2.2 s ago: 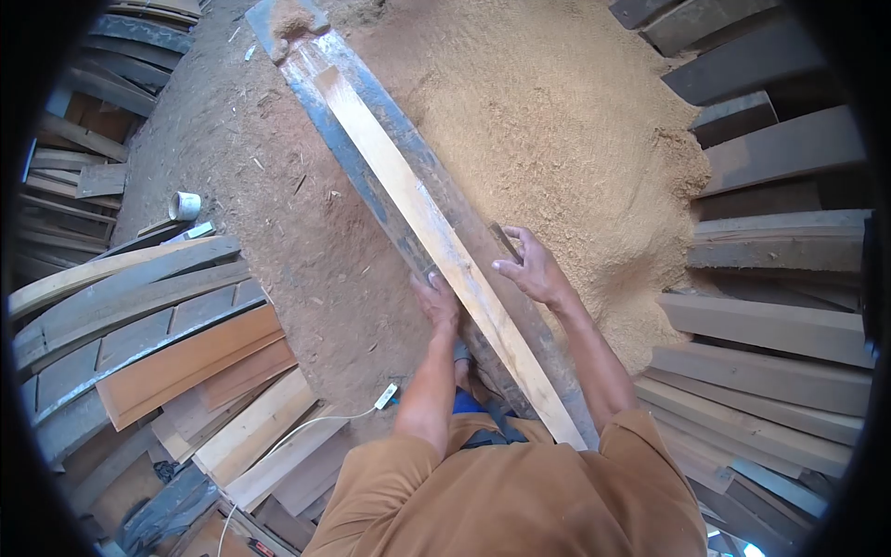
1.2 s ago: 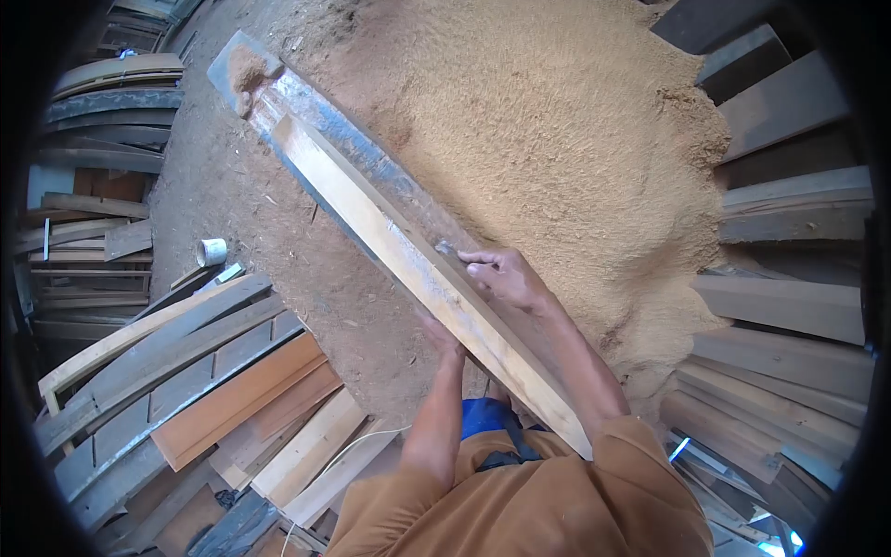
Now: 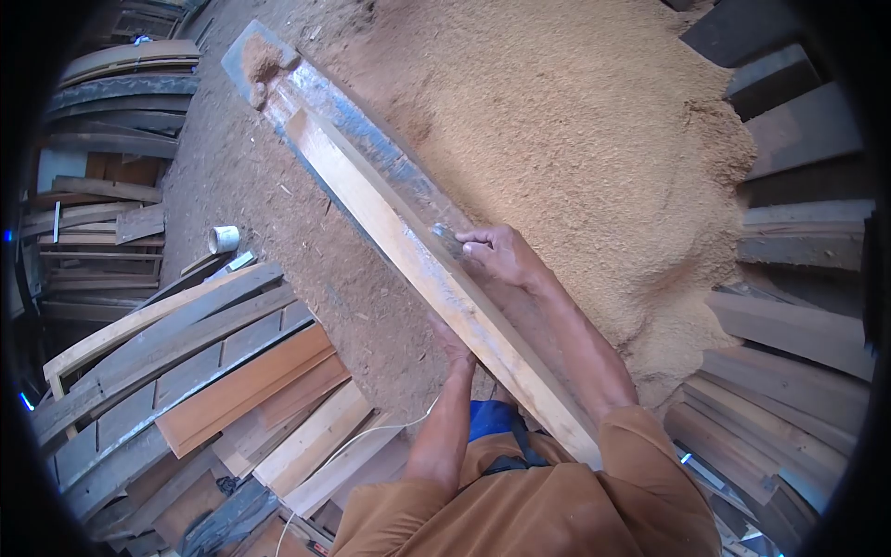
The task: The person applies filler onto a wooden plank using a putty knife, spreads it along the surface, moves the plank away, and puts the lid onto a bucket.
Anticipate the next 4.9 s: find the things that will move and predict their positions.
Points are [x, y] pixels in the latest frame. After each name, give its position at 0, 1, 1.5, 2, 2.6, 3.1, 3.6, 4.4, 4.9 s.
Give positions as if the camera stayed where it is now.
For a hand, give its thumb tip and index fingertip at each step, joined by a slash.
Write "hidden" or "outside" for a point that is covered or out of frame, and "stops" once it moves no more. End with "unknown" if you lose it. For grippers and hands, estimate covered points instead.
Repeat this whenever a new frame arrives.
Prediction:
putty knife with wooden handle: [455, 241] [590, 422] [565, 478] [650, 452] [630, 429] [647, 453] [639, 430] [636, 464] [657, 449]
left hand: [455, 306]/[442, 301] [439, 327]/[431, 323] [545, 472]/[540, 460] [525, 452]/[528, 439] [516, 378]/[509, 377] [512, 374]/[509, 372] [522, 373]/[508, 378] [521, 371]/[505, 375] [520, 368]/[507, 371]
right hand: [468, 253]/[460, 238] [590, 442]/[597, 412] [561, 499]/[574, 474] [646, 470]/[649, 450] [634, 442]/[631, 432] [650, 460]/[649, 452] [635, 436]/[632, 431] [633, 469]/[636, 460] [657, 458]/[659, 444]

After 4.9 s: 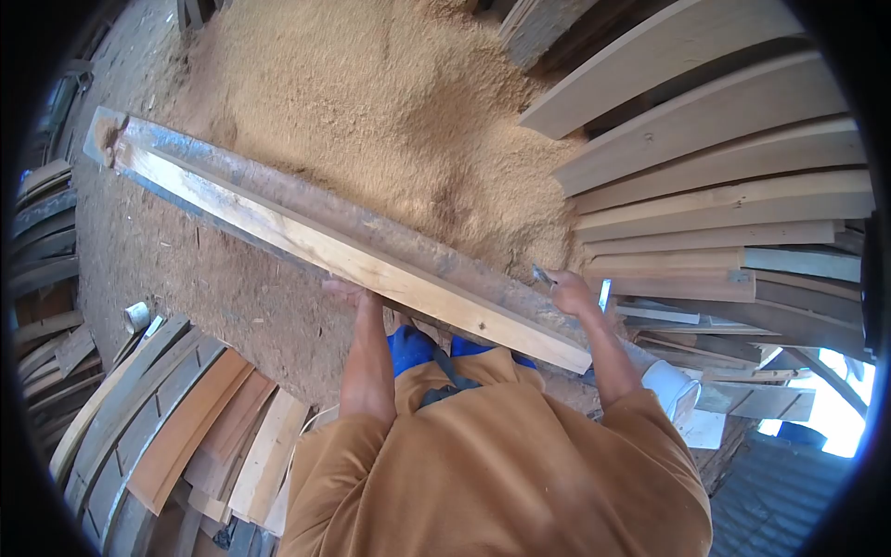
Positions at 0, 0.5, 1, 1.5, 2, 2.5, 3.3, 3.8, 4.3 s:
putty knife with wooden handle: [546, 280] [547, 302] [568, 290] [558, 301] [506, 333] [477, 333] [459, 321] [439, 315] [425, 300]
left hand: [340, 259]/[338, 271] [339, 259]/[338, 270] [333, 267]/[334, 270] [356, 309]/[357, 320] [398, 331]/[397, 287] [314, 299]/[282, 257] [254, 247]/[219, 215] [318, 288]/[305, 246] [349, 319]/[333, 288]
right hand: [551, 289]/[546, 274] [547, 313]/[541, 303] [571, 301]/[567, 293] [559, 314]/[558, 308] [497, 347]/[512, 318] [470, 351]/[496, 314] [444, 340]/[478, 304] [432, 335]/[456, 292] [432, 319]/[430, 267]

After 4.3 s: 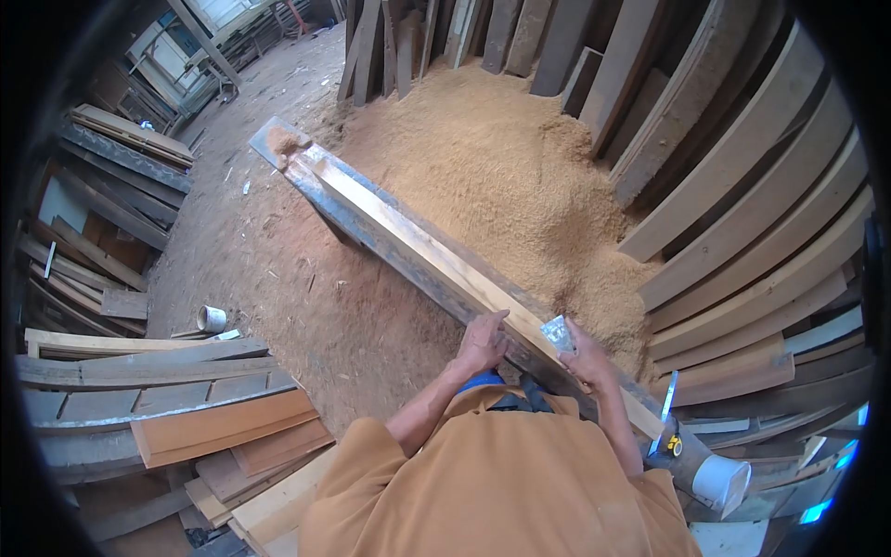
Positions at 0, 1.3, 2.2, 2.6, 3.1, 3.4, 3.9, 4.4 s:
long pale wooden plank: [448, 266] [467, 273] [518, 297] [514, 306] [491, 323] stops
putty knife with wooden handle: [562, 340] [570, 371] [564, 429] [595, 455] [650, 434] [666, 418] [648, 400] [661, 415]
left hand: [509, 339]/[505, 313] [502, 306]/[517, 284] [526, 298]/[526, 277] [522, 301]/[511, 289] [528, 291]/[529, 269] stops
right hand: [565, 354]/[570, 317] [565, 372]/[582, 354] [563, 430]/[575, 421] [590, 443]/[591, 442] [649, 424]/[637, 435] [663, 412]/[664, 417] [642, 395]/[648, 393] [654, 413]/[658, 412]

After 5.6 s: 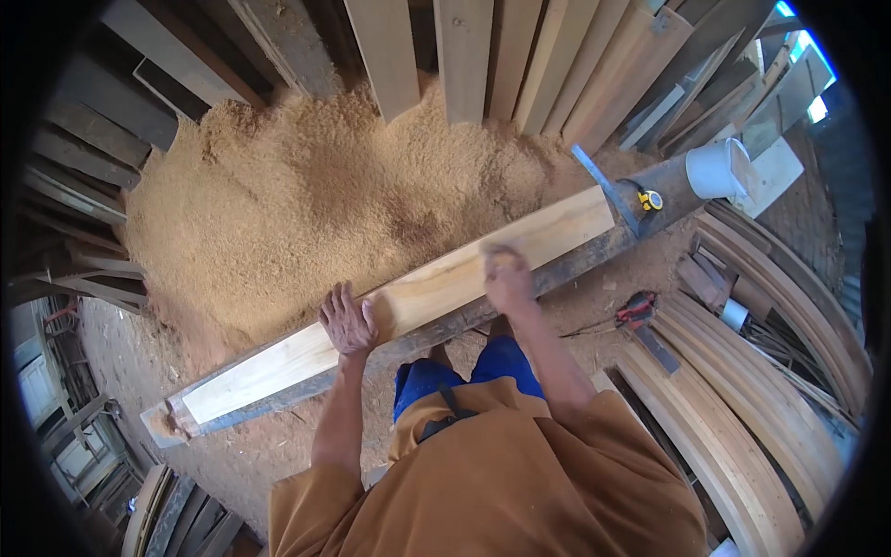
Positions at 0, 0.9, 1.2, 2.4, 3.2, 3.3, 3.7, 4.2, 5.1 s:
putty knife with wooden handle: [500, 252] [487, 260] [375, 303] [395, 301] [504, 282] [550, 268] [651, 239] [652, 218] [628, 198]
left hand: [366, 302]/[345, 283] [334, 323]/[303, 302] [329, 322]/[302, 300] [327, 321]/[303, 300] [382, 327]/[348, 303] [429, 326]/[396, 298] [570, 279]/[559, 241] [602, 302]/[598, 284] [465, 276]/[428, 268]
right hand: [493, 271]/[491, 260] [475, 268]/[475, 250] [375, 315]/[369, 300] [391, 319]/[385, 305] [479, 302]/[482, 285] [526, 280]/[530, 262] [634, 241]/[635, 232] [640, 219]/[640, 221] [614, 201]/[613, 203]

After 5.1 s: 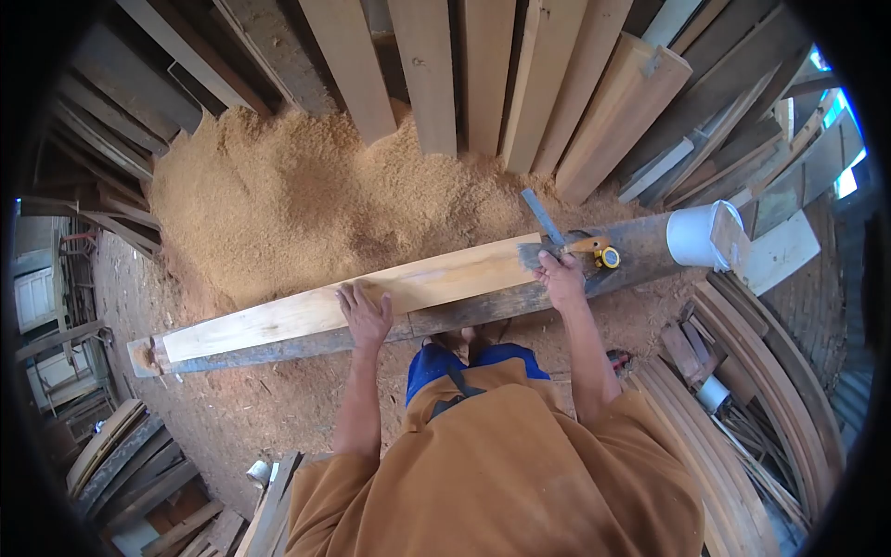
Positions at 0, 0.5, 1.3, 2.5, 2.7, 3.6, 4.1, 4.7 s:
putty knife with wooden handle: [560, 251] [497, 300] [471, 299] [428, 286] [427, 289] [415, 286] [380, 294] [475, 335]
left hand: [384, 295]/[354, 281] [467, 314]/[466, 317] [383, 297]/[360, 277] [337, 291]/[322, 276] [338, 290]/[323, 274] [339, 291]/[323, 275] [338, 290]/[321, 276] [391, 322]/[370, 289]
right hand: [542, 252]/[542, 254] [487, 304]/[481, 304] [470, 314]/[474, 285] [420, 302]/[431, 280] [420, 305]/[431, 285] [409, 306]/[420, 286] [378, 314]/[386, 294] [470, 348]/[480, 328]

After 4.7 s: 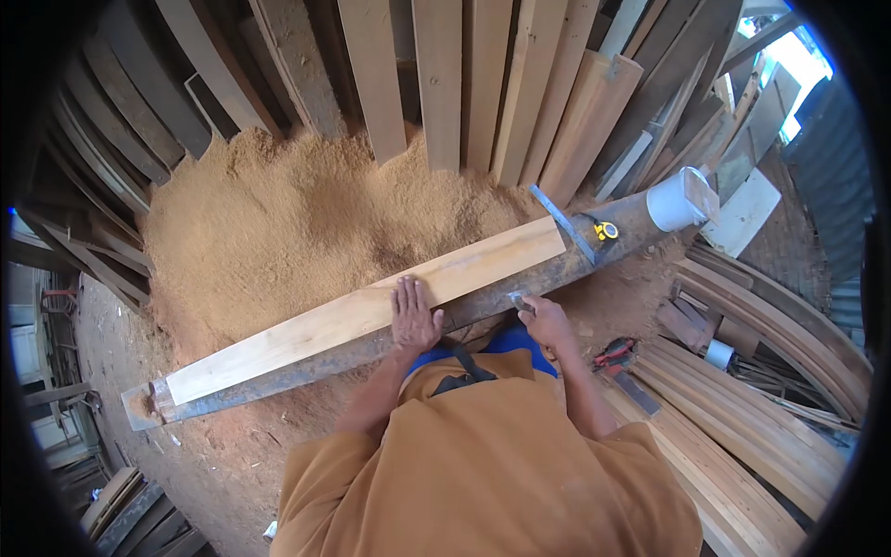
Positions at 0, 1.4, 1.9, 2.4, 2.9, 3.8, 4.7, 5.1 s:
long pale wooden plank: [379, 305] [379, 305] [379, 305] [379, 305] [336, 319] [381, 342] [361, 346] [359, 340]
putty knife with wooden handle: [522, 304] [536, 270] [516, 255] [509, 279] [542, 218] [562, 249] [562, 262] [563, 262]
left hand: [439, 310]/[414, 280] [444, 286]/[408, 285] [512, 330]/[502, 319] [432, 362]/[427, 367] [472, 325]/[466, 332] [515, 309]/[513, 308] [528, 307]/[520, 311] [525, 302]/[519, 309]
right hand: [521, 315]/[524, 298] [545, 281]/[533, 266] [523, 267]/[513, 247] [516, 290]/[497, 264] [546, 226]/[538, 217] [563, 264]/[568, 259] [566, 277]/[570, 269] [567, 275]/[567, 264]

